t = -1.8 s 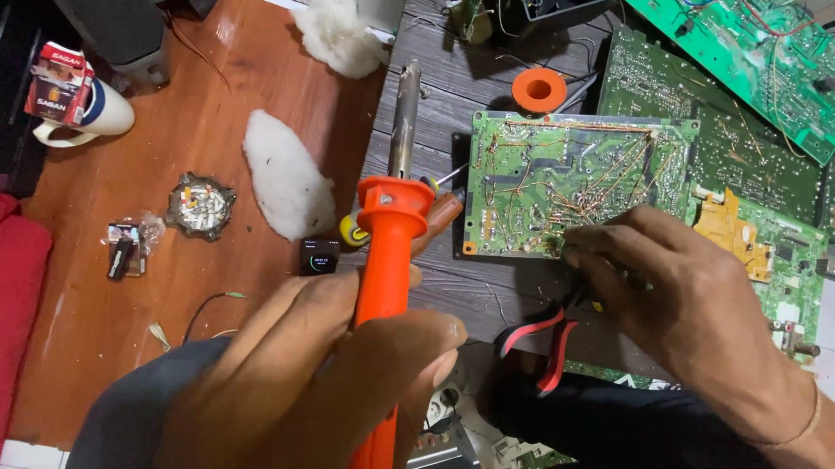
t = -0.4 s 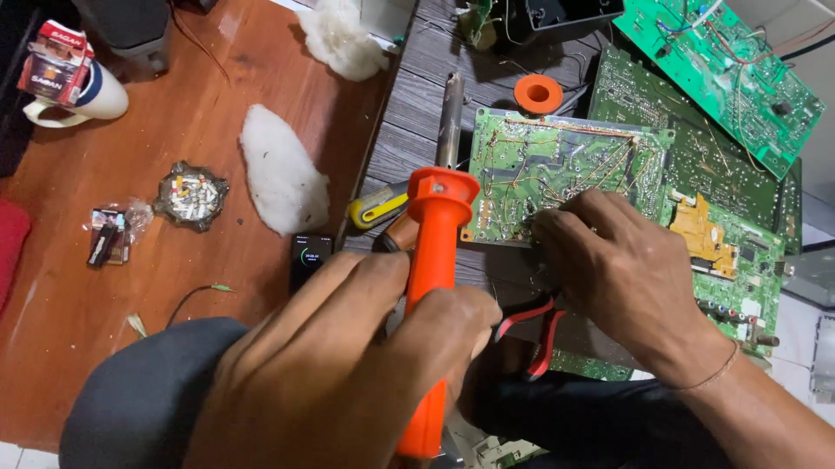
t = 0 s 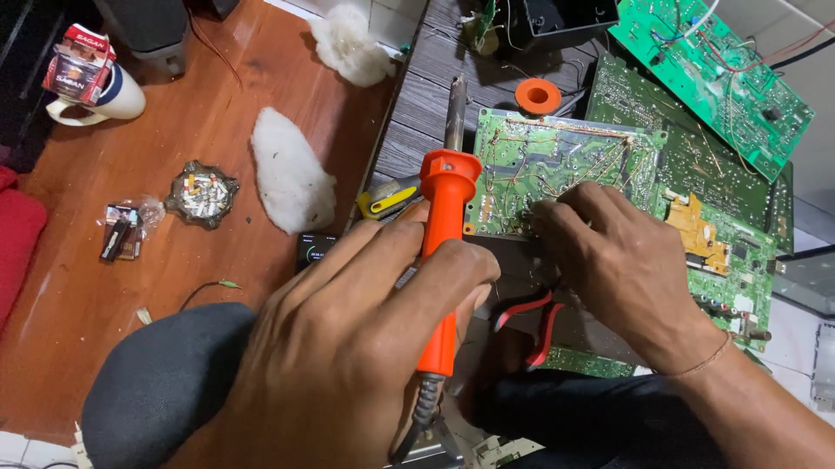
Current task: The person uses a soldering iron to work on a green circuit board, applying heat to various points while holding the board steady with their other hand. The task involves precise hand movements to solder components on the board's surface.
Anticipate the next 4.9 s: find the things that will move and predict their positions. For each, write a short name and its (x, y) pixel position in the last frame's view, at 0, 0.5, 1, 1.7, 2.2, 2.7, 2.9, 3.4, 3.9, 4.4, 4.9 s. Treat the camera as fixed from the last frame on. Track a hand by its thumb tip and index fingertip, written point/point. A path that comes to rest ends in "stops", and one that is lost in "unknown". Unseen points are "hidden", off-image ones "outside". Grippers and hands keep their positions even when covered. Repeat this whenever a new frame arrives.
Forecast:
orange soldering iron: (446, 212) (457, 224) (456, 232) (446, 239) (445, 241) (438, 242) (438, 242) (471, 267) (513, 268) (523, 263) (513, 265)
left hand: (476, 289)/(473, 285) (488, 297)/(485, 296) (489, 301)/(482, 304) (465, 307)/(472, 312) (447, 315)/(468, 319) (426, 324)/(461, 320) (431, 311)/(453, 326) (521, 320)/(476, 245) (542, 279)/(516, 254) (547, 276)/(527, 254) (531, 290)/(512, 252)
right hand: (544, 228)/(541, 218) (540, 227)/(542, 218) (528, 215)/(545, 218) (557, 200)/(553, 191) (532, 224)/(530, 212) (573, 203)/(569, 189) (611, 190)/(628, 191) (784, 288)/(749, 300) (739, 348)/(727, 347) (727, 347)/(726, 362) (635, 320)/(646, 311)

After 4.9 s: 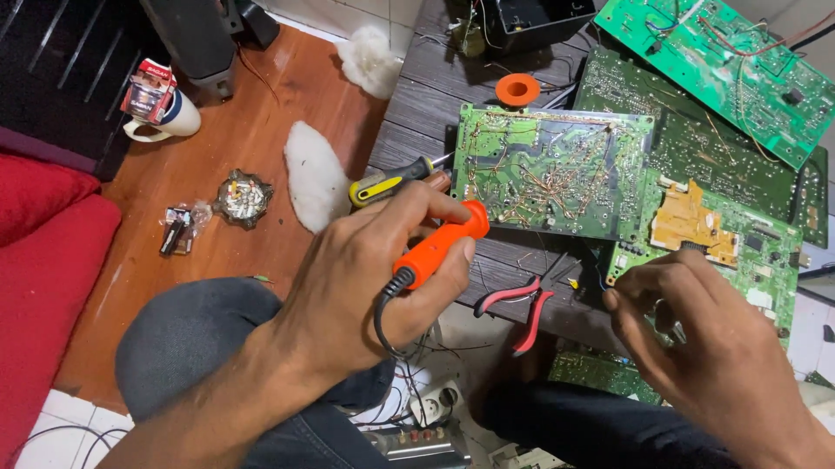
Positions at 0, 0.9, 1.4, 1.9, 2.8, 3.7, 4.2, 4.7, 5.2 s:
orange soldering iron: (457, 232) (471, 239) stops
left hand: (468, 253)/(460, 223) (478, 268)/(486, 236) (479, 267)/(484, 239) (481, 266)/(483, 240) (479, 263)/(476, 233) (478, 264)/(481, 238) (481, 260)/(484, 232) (478, 262)/(477, 235) (479, 265)/(480, 242)
right hand: (617, 305)/(628, 296) (611, 320)/(614, 287) (603, 325)/(607, 284) (602, 328)/(603, 288) (600, 334)/(598, 298) (598, 331)/(599, 302) stops

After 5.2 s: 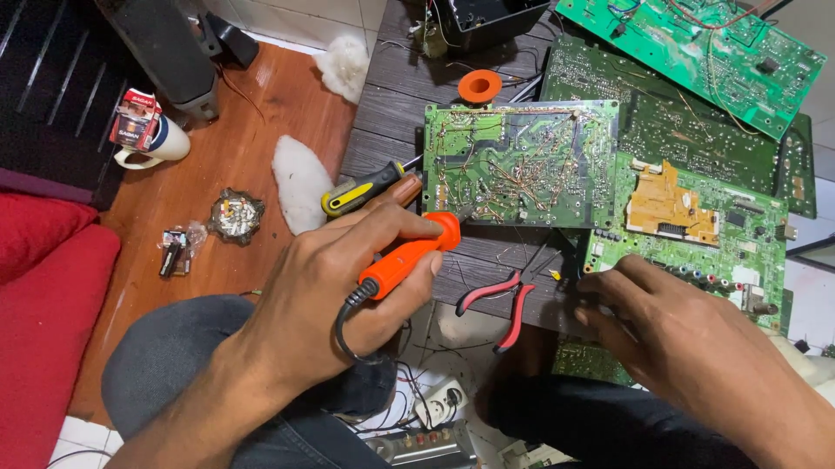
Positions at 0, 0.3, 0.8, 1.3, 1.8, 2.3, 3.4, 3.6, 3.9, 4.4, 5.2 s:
orange soldering iron: (425, 242) (428, 244) (428, 241) (416, 228) (282, 123) (265, 163) (353, 228) (364, 227) (369, 230) (372, 236) (360, 235)
left hand: (435, 266)/(437, 242) (436, 269)/(438, 246) (437, 267)/(442, 238) (424, 253)/(423, 221) (318, 200)/(316, 168) (241, 278)/(351, 217) (372, 248)/(362, 222) (381, 247)/(373, 223) (386, 249)/(375, 228) (386, 251)/(384, 226) (375, 257)/(376, 231)
right hand: (587, 324)/(586, 298) (586, 325)/(584, 298) (585, 328)/(586, 302) (584, 330)/(591, 308) (592, 324)/(598, 298) (577, 290)/(576, 279) (469, 230)/(477, 210) (462, 232)/(482, 214) (474, 211)/(487, 212) (462, 216)/(482, 210) (468, 204)/(484, 205)

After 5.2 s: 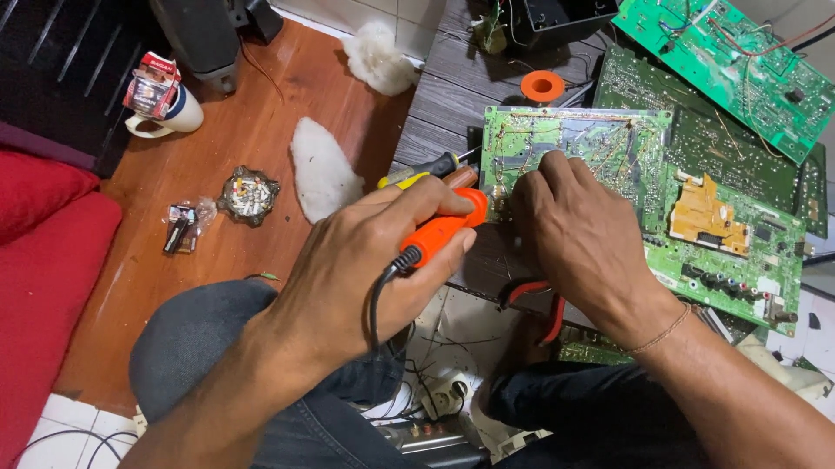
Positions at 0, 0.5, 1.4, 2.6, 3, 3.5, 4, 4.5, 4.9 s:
orange soldering iron: (454, 219) (460, 228) (450, 210) (491, 207) (480, 198) (471, 195) stops
left hand: (470, 242)/(469, 216) (474, 250)/(479, 180) (469, 232)/(464, 207) (497, 222)/(495, 198) (480, 195)/(480, 189) (471, 184)/(467, 184) stops
right hand: (520, 199)/(537, 201) (513, 207)/(536, 204) (570, 186)/(584, 182) (562, 197)/(576, 194) (566, 192)/(584, 193) (564, 193)/(580, 197) (562, 201)/(576, 197) (562, 192)/(574, 196) (579, 200)/(573, 196)

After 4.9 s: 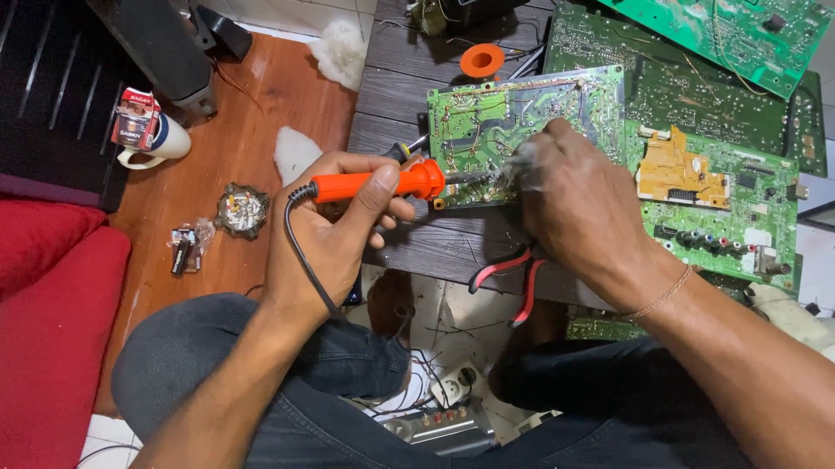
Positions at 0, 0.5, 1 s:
right hand: (537, 171)/(531, 167) (508, 167)/(524, 170) (506, 169)/(520, 173)

